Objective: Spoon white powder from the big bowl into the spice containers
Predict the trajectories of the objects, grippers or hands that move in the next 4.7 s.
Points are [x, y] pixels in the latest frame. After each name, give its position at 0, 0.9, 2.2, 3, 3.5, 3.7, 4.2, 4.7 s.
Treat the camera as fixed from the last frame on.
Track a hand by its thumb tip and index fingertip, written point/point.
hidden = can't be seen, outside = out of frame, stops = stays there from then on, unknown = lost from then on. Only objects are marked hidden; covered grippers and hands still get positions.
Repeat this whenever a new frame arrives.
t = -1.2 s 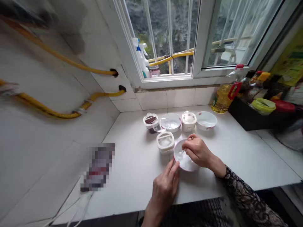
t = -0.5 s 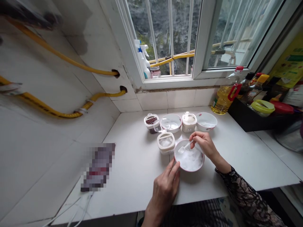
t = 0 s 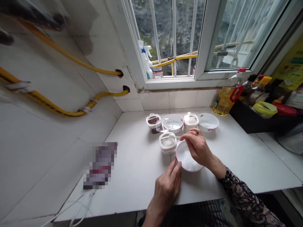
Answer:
small white plastic spoon: [176, 137] [185, 150] [186, 140] [186, 151] [187, 145] [183, 136] [186, 141] [185, 155]
right hand: [187, 139]/[180, 140] [191, 144]/[188, 149] [195, 138]/[189, 141] [193, 143]/[189, 148] [194, 137]/[191, 140] [193, 134]/[189, 134] [194, 137]/[190, 141] [189, 148]/[185, 153]

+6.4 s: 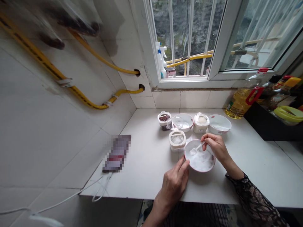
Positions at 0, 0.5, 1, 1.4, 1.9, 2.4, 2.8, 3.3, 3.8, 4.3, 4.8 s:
small white plastic spoon: [198, 148] [199, 145] [196, 148] [198, 150] [202, 146] [190, 133] [197, 138] [198, 152] [201, 147] [189, 133] [199, 145]
right hand: [204, 139]/[201, 143] [207, 137]/[203, 140] [201, 144]/[196, 148] [204, 144]/[201, 150] [207, 140]/[204, 143] [201, 131]/[196, 131] [207, 136]/[201, 139] [202, 145]/[199, 151] [207, 140]/[204, 142] [199, 134]/[195, 134] [206, 140]/[202, 145]

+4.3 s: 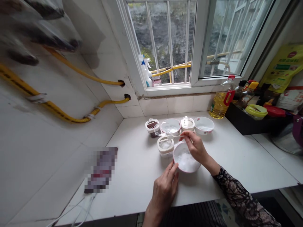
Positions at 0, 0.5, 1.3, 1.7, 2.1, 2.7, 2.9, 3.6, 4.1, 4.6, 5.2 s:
small white plastic spoon: [175, 137] [186, 147] [187, 149] [184, 145] [170, 141] [183, 154] [184, 153] [186, 147] [177, 137] [184, 144] [184, 153]
right hand: [184, 136]/[180, 137] [191, 141]/[188, 146] [191, 141]/[189, 145] [190, 139]/[187, 140] [181, 141]/[175, 143] [186, 149]/[184, 154] [188, 146]/[185, 151] [192, 140]/[189, 142] [188, 135]/[183, 134] [190, 140]/[186, 144] [188, 146]/[185, 151]

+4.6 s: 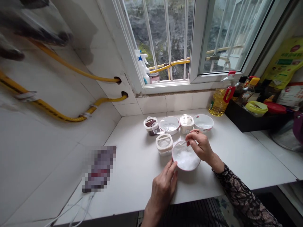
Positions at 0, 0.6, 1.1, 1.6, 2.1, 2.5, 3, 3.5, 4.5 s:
small white plastic spoon: [183, 143] [183, 151] [184, 148] [176, 135] [181, 142] [181, 155] [183, 148] [184, 146] [164, 138]
right hand: [189, 138]/[185, 142] [187, 143]/[184, 149] [190, 140]/[187, 143] [186, 132]/[182, 133] [188, 138]/[184, 141] [183, 149]/[180, 154] [189, 141]/[186, 144] [191, 138]/[188, 140] [175, 141]/[169, 145]

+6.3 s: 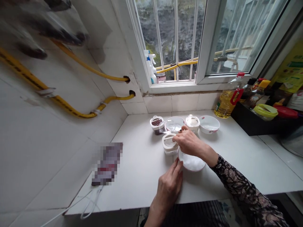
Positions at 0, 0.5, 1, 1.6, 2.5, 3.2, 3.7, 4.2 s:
small white plastic spoon: [170, 134] [169, 143] [187, 138] [194, 145] [186, 137] [189, 140] [193, 146] [187, 153]
right hand: [180, 141]/[177, 145] [178, 142]/[174, 147] [195, 131]/[191, 136] [198, 139]/[195, 144] [193, 132]/[191, 133] [196, 134]/[194, 137] [196, 140]/[194, 143] [191, 146]/[189, 152]

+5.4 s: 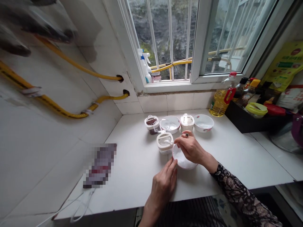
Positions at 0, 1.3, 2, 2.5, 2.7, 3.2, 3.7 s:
small white plastic spoon: [170, 143] [184, 148] [184, 145] [170, 143] [178, 137] [182, 149] [181, 152]
right hand: [179, 143]/[174, 146] [188, 142]/[185, 147] [191, 137]/[189, 138] [179, 143]/[175, 146] [187, 136]/[183, 137] [186, 144]/[183, 148] [186, 146]/[183, 151]

